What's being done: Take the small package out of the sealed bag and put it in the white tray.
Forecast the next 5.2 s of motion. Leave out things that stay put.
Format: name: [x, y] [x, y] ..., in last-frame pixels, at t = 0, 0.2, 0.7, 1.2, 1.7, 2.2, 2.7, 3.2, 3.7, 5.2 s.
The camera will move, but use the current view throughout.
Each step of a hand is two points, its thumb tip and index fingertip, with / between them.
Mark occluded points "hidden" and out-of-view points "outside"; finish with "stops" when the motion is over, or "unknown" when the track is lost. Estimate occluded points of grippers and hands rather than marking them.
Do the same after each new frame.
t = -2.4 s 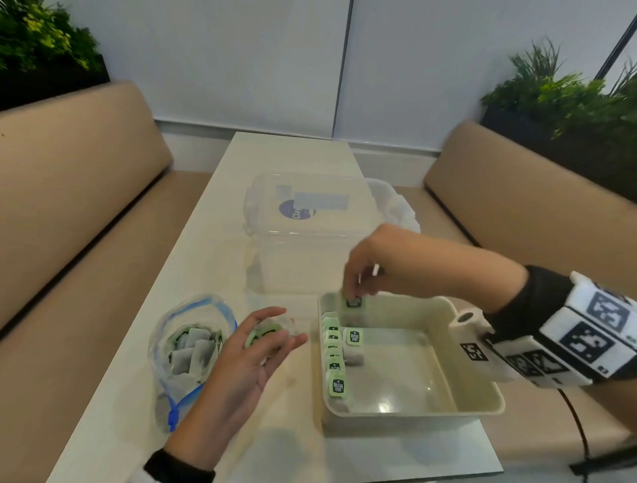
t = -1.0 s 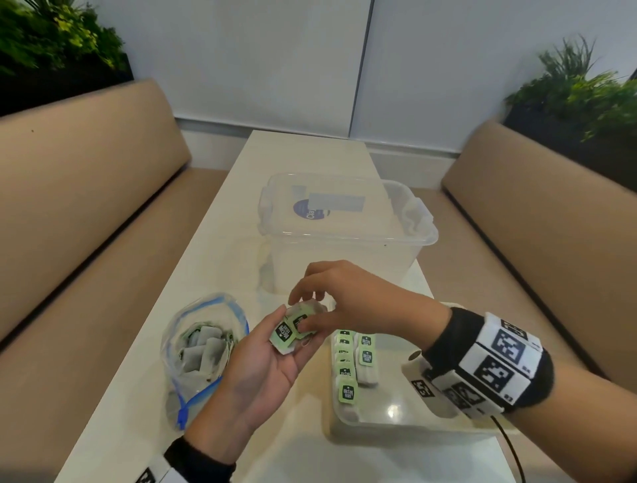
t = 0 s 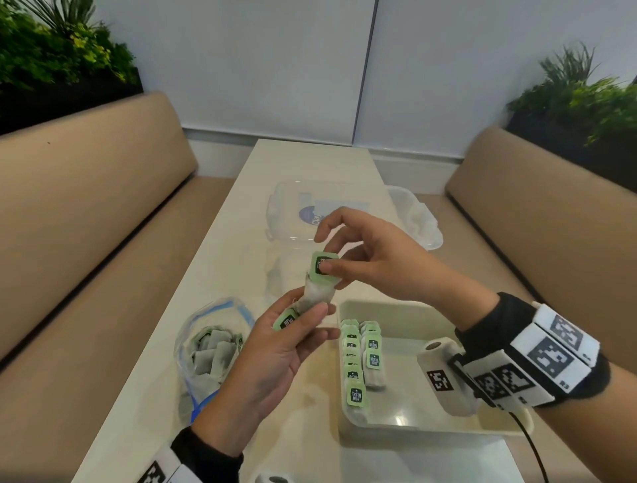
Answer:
tea bag with green tag: [320, 278] [319, 272] [325, 267] [339, 276] [384, 373] [373, 375] [371, 366] stops
small bunch of green-tagged tea bags: [289, 320] [285, 312] [289, 316] [297, 321] [228, 336] [233, 334] [265, 318] [287, 284] [300, 268] [392, 358]
left hand: [321, 309]/[324, 290] [318, 298]/[324, 287] [323, 302]/[328, 290] [330, 307]/[328, 293] [247, 318]/[255, 305] [239, 339]/[259, 307] [263, 318]/[276, 284] [293, 293]/[289, 284] [316, 298]/[281, 236] [279, 481]/[289, 462]
right hand: [320, 265]/[318, 244] [320, 252]/[309, 247] [326, 245]/[324, 246] [335, 265]/[321, 266] [383, 368]/[381, 359] [377, 363]/[372, 359] [316, 298]/[319, 294] [296, 301]/[298, 288] [307, 250]/[306, 250] [403, 333]/[385, 353]

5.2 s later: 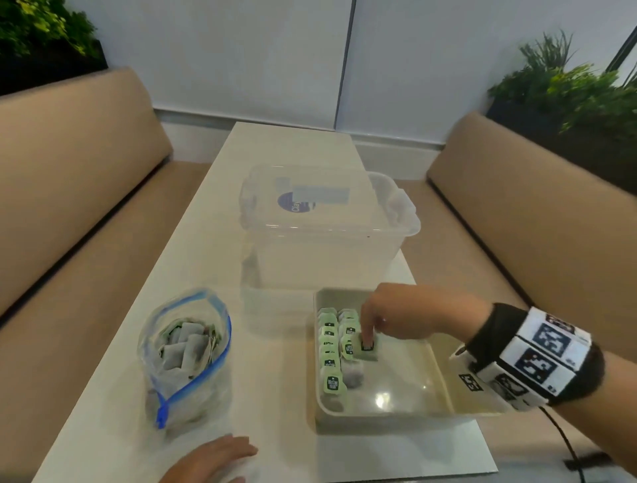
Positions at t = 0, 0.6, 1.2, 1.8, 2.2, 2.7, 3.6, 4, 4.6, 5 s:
clear zip bag with blue seal: [185, 359] [185, 359] [185, 359] [181, 377] [188, 374] [192, 377] [191, 362] [188, 354] stops
small bunch of green-tagged tea bags: [366, 347] [355, 375] stops
bunch of green-tagged tea bags: hidden hidden hidden hidden hidden hidden [183, 313] [196, 286] [319, 310] [332, 325]
left hand: [252, 473]/[263, 454] outside outside [208, 422]/[136, 363] [210, 407]/[158, 354] [208, 411]/[159, 356] [204, 413]/[162, 357] [140, 405]/[65, 301] [317, 312]/[329, 285] [334, 307]/[347, 297]
right hand: [379, 320]/[360, 342] [372, 348]/[355, 369] [337, 318]/[318, 326] [185, 362]/[194, 351] [176, 354]/[171, 339] [170, 351]/[179, 346] [171, 315]/[178, 307] [192, 282]/[191, 277] [325, 286]/[313, 303] [338, 306]/[335, 281]

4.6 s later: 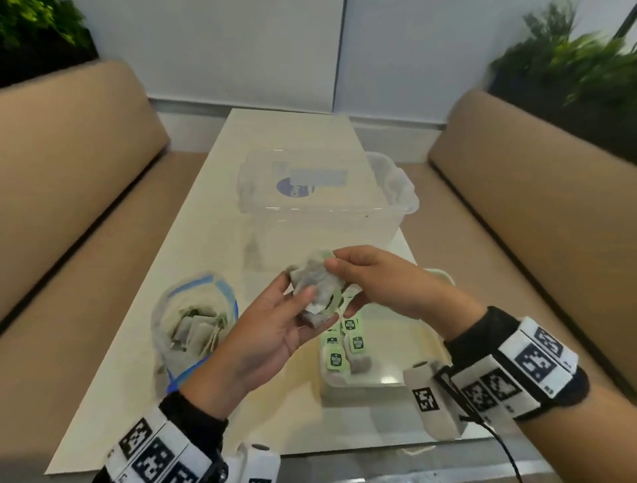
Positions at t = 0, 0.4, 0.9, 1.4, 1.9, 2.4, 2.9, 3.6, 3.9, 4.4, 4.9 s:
bunch of green-tagged tea bags: [317, 286] [331, 300] [319, 292] [315, 311] [339, 307] [334, 312] [266, 313] [278, 310] [285, 308] [290, 318] [289, 323]
tea bag with green tag: hidden hidden hidden [321, 294] [346, 274] [351, 271] [370, 362] [357, 354] stops
left hand: [315, 287]/[327, 262] [332, 282]/[345, 273] [305, 260]/[326, 263] [313, 269]/[337, 277] [326, 277]/[351, 281] [323, 292]/[342, 293] [255, 295]/[270, 296] [269, 292]/[274, 292] [281, 283]/[299, 282] [281, 281]/[305, 289] [282, 289]/[307, 292]
right hand: [323, 263]/[311, 280] [336, 281]/[332, 257] [308, 300]/[326, 278] [325, 284]/[331, 286] [341, 259]/[338, 255] [352, 255]/[353, 247] [387, 343]/[370, 358] [378, 335]/[355, 334] [305, 301]/[313, 287] [305, 289]/[303, 269] [307, 294]/[295, 278]

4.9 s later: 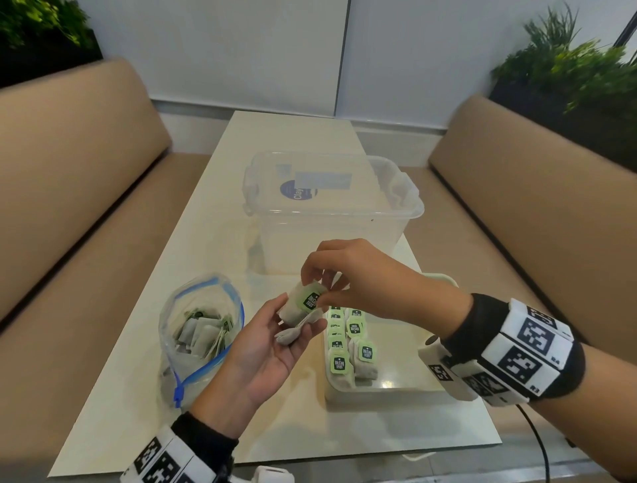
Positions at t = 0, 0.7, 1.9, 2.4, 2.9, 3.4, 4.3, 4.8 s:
bunch of green-tagged tea bags: [297, 327] [308, 344] [249, 336] [262, 344] [304, 332] [323, 329] [265, 333] [274, 333]
tea bag with green tag: [303, 302] [322, 278] [371, 370] [365, 367] [367, 365] [367, 365] [367, 365] hidden
tea bag with green tag: hidden [327, 329] [265, 316] [278, 318] [313, 293] [328, 284] [371, 378] [367, 373]
left hand: [290, 293]/[315, 295] [320, 313]/[321, 273] [256, 306]/[265, 303] [269, 329]/[277, 312] [317, 312]/[323, 298] [351, 299]/[348, 290] [251, 340]/[267, 304] [261, 339]/[277, 302]
right hand: [315, 297]/[304, 281] [316, 271]/[302, 245] [387, 351]/[371, 363] [385, 345]/[362, 353] [319, 286]/[315, 279] [311, 269]/[298, 267] [385, 350]/[371, 377] [373, 350]/[362, 360]

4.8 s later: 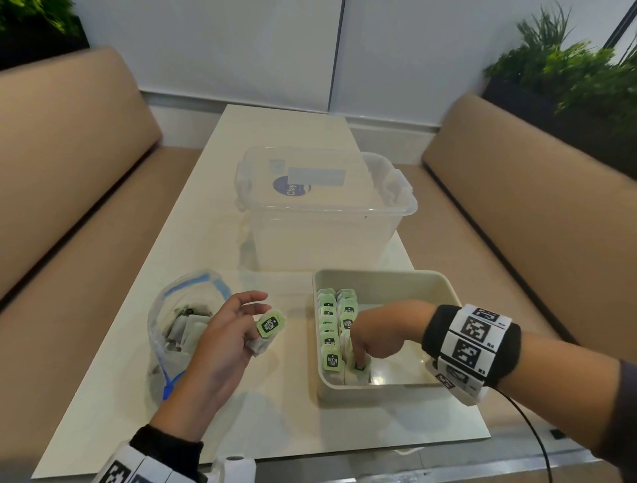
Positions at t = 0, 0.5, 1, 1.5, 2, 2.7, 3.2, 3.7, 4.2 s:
clear zip bag with blue seal: [183, 329] [183, 329] [183, 329] [183, 329] [183, 329] [183, 329] [183, 329] [160, 355] [183, 358]
bunch of green-tagged tea bags: [266, 330] [286, 296] [297, 249] [364, 327] [365, 371] stops
left hand: [253, 336]/[269, 299] [282, 314]/[270, 259] [304, 271]/[294, 246] [286, 299]/[272, 274] [241, 309]/[249, 297] [210, 296]/[220, 288] [150, 294]/[159, 284] [216, 408]/[144, 354] [213, 394]/[167, 344]
right hand: [366, 346]/[355, 357] [296, 277]/[297, 272] [305, 226]/[300, 226] [371, 303]/[354, 320] [380, 349]/[358, 366] [398, 357]/[390, 365] [400, 346]/[381, 355] [189, 331]/[194, 318] [213, 362]/[194, 339]

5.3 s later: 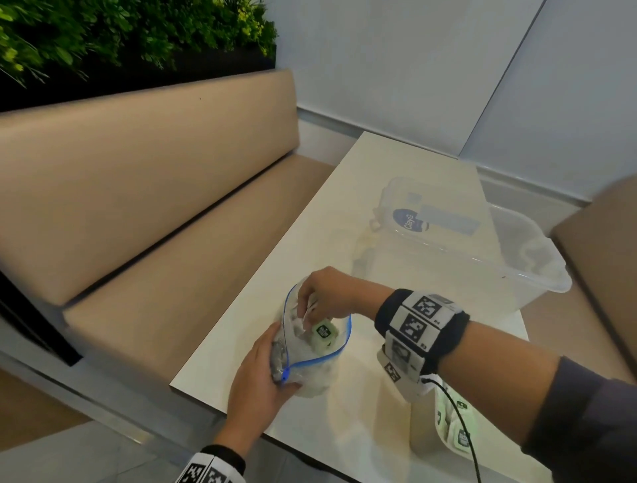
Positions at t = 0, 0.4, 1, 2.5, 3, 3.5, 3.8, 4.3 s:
clear zip bag with blue seal: [311, 344] [326, 327] stops
bunch of green-tagged tea bags: [318, 329] [361, 280] [438, 339] [466, 349] [485, 351] [495, 365] [493, 366] [383, 336]
tea bag with green tag: hidden hidden hidden [486, 321] [494, 300] [494, 316] [502, 319] [520, 418]
left hand: [311, 382]/[285, 323] [287, 286]/[274, 251] [433, 303]/[456, 303] [476, 334]/[481, 316] [497, 328]/[500, 310] [506, 352]/[501, 322] [504, 354]/[502, 328] [394, 326]/[396, 307]
right hand: [304, 326]/[301, 318] [352, 266]/[347, 257] [451, 337]/[428, 318] [485, 306]/[483, 298] [484, 288]/[507, 285] [492, 288]/[478, 291] [515, 288]/[483, 294] [543, 396]/[520, 413]

